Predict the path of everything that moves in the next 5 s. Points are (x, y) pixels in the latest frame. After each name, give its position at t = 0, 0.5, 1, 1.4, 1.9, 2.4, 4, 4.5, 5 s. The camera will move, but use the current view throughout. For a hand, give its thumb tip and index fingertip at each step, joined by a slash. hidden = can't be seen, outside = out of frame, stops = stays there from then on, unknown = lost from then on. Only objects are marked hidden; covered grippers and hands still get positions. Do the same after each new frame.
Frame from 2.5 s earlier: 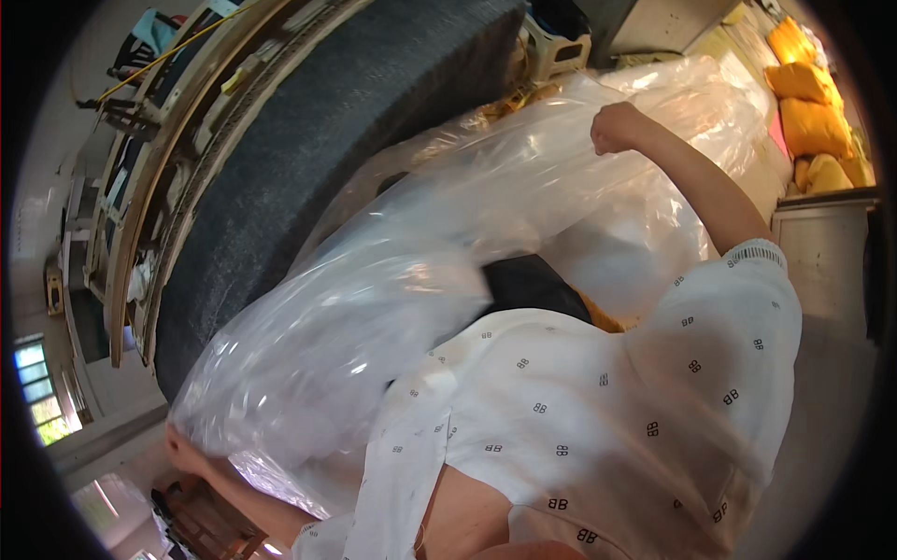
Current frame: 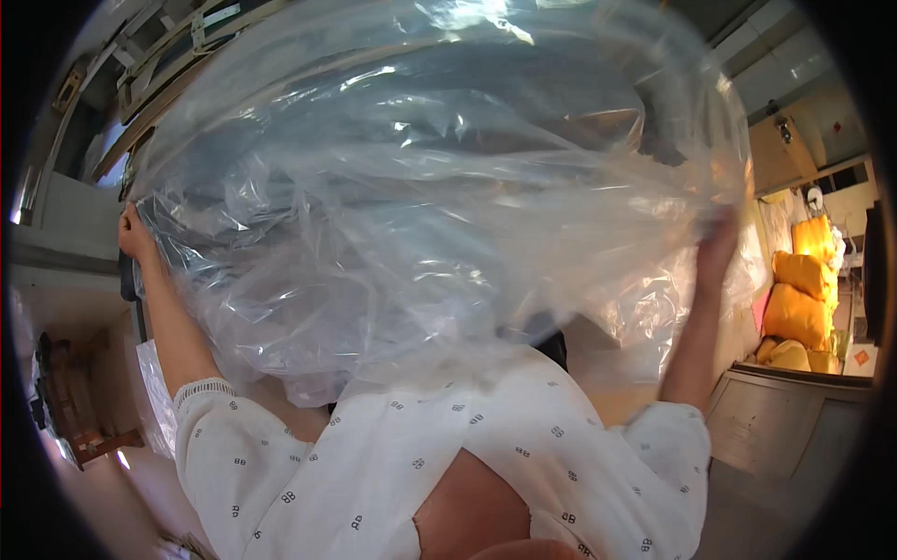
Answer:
large clear plastic bag: (435, 203) (465, 206) (437, 235) (447, 235) (449, 251) (452, 229) (384, 213) (384, 195) (390, 184)
left hand: (131, 203)/(131, 207) (138, 206)/(137, 207) (121, 250)/(120, 256) (120, 251)/(119, 254) (121, 248)/(118, 255) (122, 252)/(120, 255) (97, 326)/(98, 321) (127, 198)/(128, 197) (125, 190)/(127, 196)
right hand: (713, 217)/(709, 208) (672, 195)/(684, 151) (609, 158)/(619, 146) (632, 166)/(619, 183) (657, 165)/(648, 194) (623, 113)/(626, 106) (569, 9)/(567, 7) (573, 29)/(571, 27) (573, 27)/(590, 30)

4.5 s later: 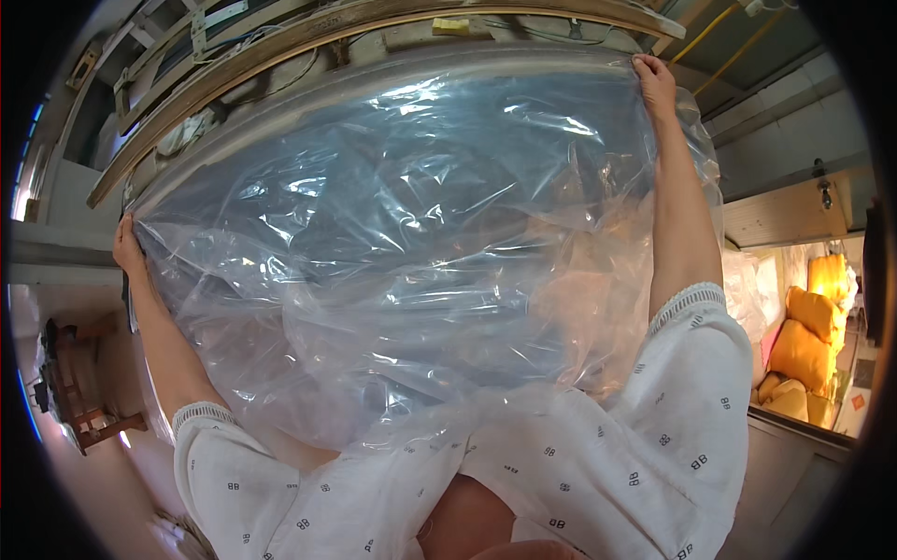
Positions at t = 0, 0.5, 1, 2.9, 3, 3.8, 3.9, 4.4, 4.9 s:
large clear plastic bag: (413, 245) (420, 232) (419, 228) (487, 283) (479, 279) (398, 316) (414, 320) (462, 299) (476, 297)
left hand: (128, 215)/(130, 212) (126, 204)/(129, 209) (112, 228)/(118, 224) (142, 310)/(145, 313) (141, 312)/(143, 316) (139, 202)/(137, 210) (141, 204)/(140, 210) (165, 237)/(165, 233) (160, 251)/(162, 250)
right hand: (638, 60)/(635, 57) (637, 58)/(654, 62) (654, 51)/(656, 54) (682, 144)/(683, 129) (676, 139)/(677, 125) (516, 398)/(497, 384) (553, 354)/(512, 335) (683, 285)/(687, 283) (748, 270)/(747, 271)

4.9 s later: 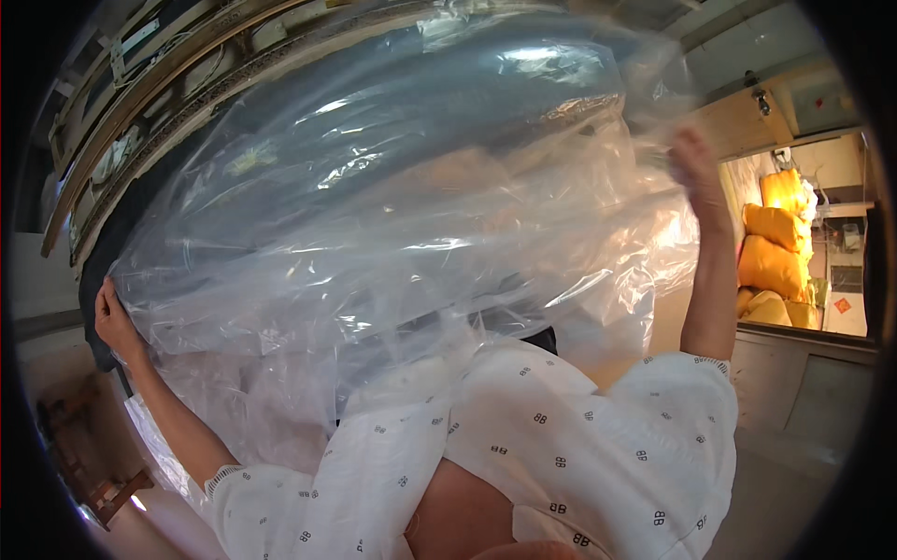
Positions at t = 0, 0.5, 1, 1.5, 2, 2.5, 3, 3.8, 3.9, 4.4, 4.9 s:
large clear plastic bag: (392, 231) (357, 244) (378, 265) (363, 234) (333, 200) (336, 189) (334, 193) (339, 273) (344, 267) (421, 240) (443, 213)
left hand: (106, 282)/(109, 282) (99, 298)/(98, 292) (92, 421)/(89, 410) (77, 396)/(72, 386) (86, 223)/(86, 223) (84, 234)/(85, 244) (78, 243)/(80, 245) (119, 503)/(120, 500) (126, 482)/(121, 484) (427, 79)/(438, 56) (375, 58)/(377, 53)
right hand: (682, 161)/(682, 163) (518, 77)/(521, 53) (518, 72)/(521, 60) outside outside outside outside (414, 101)/(412, 93) (426, 112)/(419, 99) (462, 124)/(457, 85) (493, 64)/(498, 60)

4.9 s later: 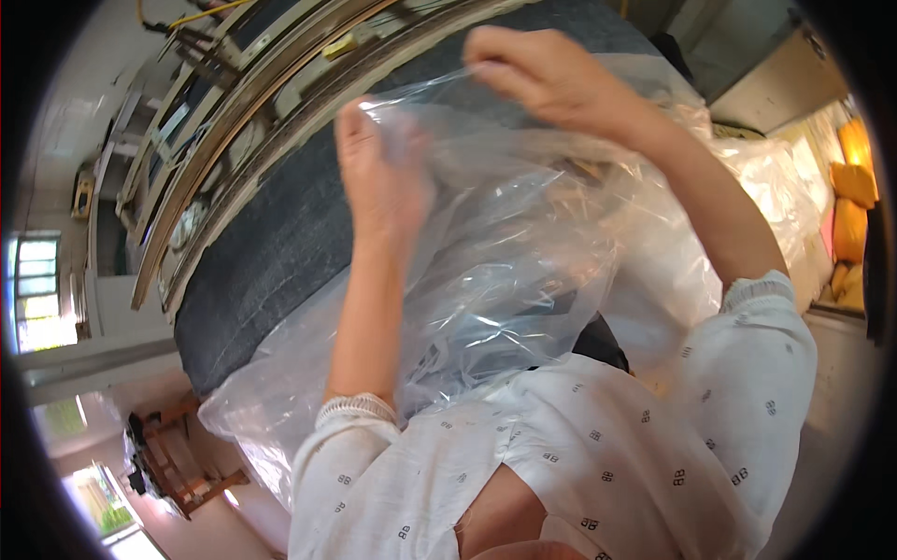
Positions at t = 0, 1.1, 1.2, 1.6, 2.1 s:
large clear plastic bag: (469, 259) (479, 219) (473, 220) (443, 246) (394, 287)
left hand: (369, 117)/(372, 111) (173, 351)/(176, 355) (173, 369)/(176, 375) (176, 354)/(172, 359) (168, 326)/(170, 328)
right hand: (488, 89)/(493, 81) outside (622, 4)/(630, 13) (602, 8)/(604, 10) (445, 316)/(435, 308)

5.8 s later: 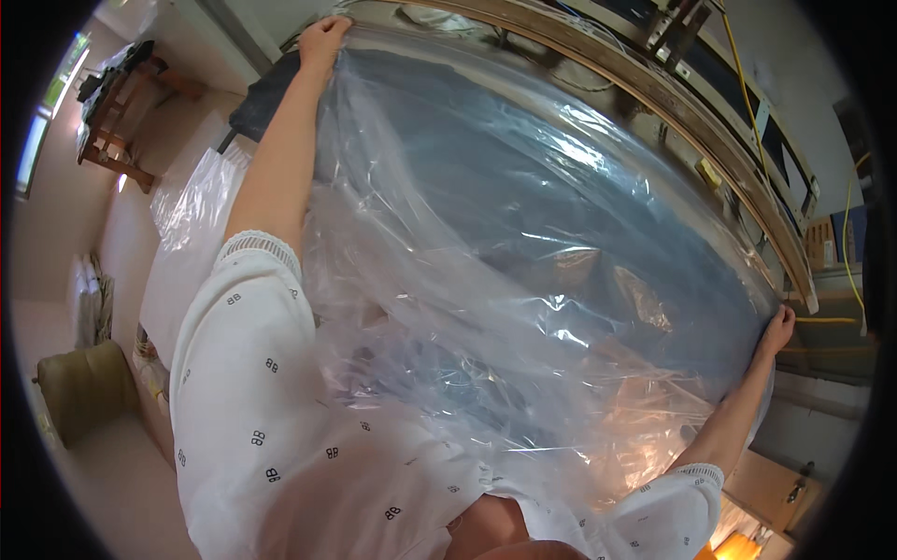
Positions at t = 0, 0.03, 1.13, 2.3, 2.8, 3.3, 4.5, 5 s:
large clear plastic bag: (498, 266) (499, 268) (494, 269) (484, 279) (588, 404) (598, 408) (578, 375) (595, 362)
left hand: (348, 22)/(348, 22) (348, 22)/(348, 22) (326, 25)/(325, 30) (161, 99)/(157, 97) (504, 128)/(516, 105) (605, 189)/(593, 181) (604, 186)/(591, 180) (607, 196)/(597, 190)
right hand: (783, 306)/(783, 306) (783, 305)/(783, 306) (801, 321)/(795, 322) (635, 392)/(647, 365) (703, 449)/(729, 439) (700, 433)/(695, 425) (719, 433)/(738, 427) (770, 342)/(773, 347)

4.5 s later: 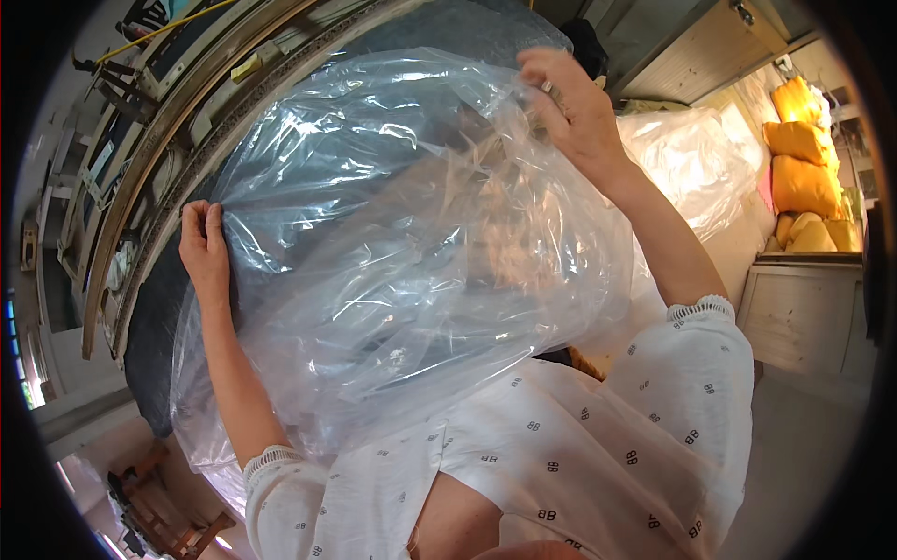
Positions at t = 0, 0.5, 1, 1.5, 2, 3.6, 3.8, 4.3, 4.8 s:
large clear plastic bag: (406, 252) (374, 243) (352, 289) (358, 330) (283, 323) (293, 271) (295, 268) (301, 345) (313, 384)
left hand: (213, 207)/(211, 214) (217, 209)/(216, 214) (198, 394)/(198, 400) (256, 446)/(249, 447) (134, 426)/(133, 420) (134, 284)/(136, 287) (118, 317)/(119, 315) (166, 226)/(150, 193) (293, 262)/(272, 241)
right hand: (530, 99)/(532, 69) outside (348, 69)/(354, 65) (310, 118)/(313, 99) (270, 14)/(277, 19) (346, 11)/(368, 13) (343, 44)/(361, 41) (323, 174)/(315, 187) (332, 259)/(307, 254)

